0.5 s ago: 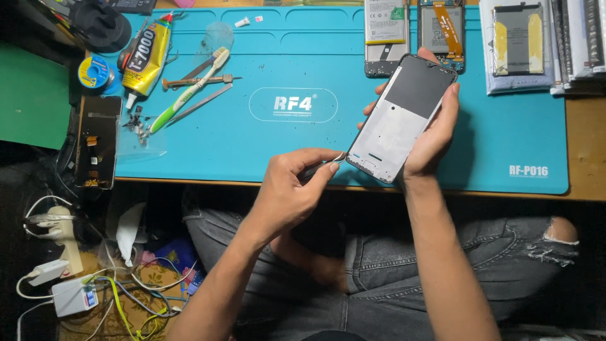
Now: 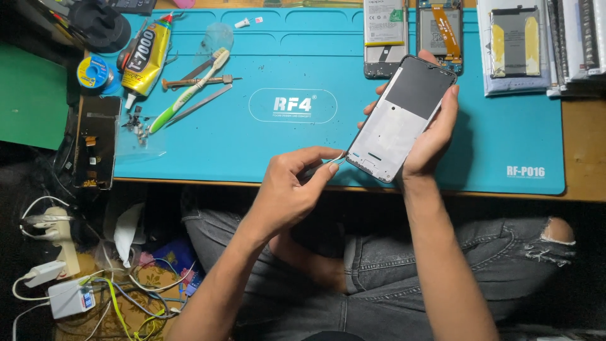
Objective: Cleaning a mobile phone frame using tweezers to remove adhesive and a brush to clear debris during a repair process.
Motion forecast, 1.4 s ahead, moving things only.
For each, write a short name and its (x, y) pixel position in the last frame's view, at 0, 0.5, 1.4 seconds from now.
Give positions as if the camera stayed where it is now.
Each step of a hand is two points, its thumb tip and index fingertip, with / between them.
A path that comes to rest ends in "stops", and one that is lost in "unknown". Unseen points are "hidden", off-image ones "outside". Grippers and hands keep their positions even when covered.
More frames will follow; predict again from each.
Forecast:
curved metal tweezers: (320, 167) (320, 167) (325, 154)
left hand: (332, 167)/(345, 157) (331, 166)/(346, 158) (341, 154)/(340, 159)

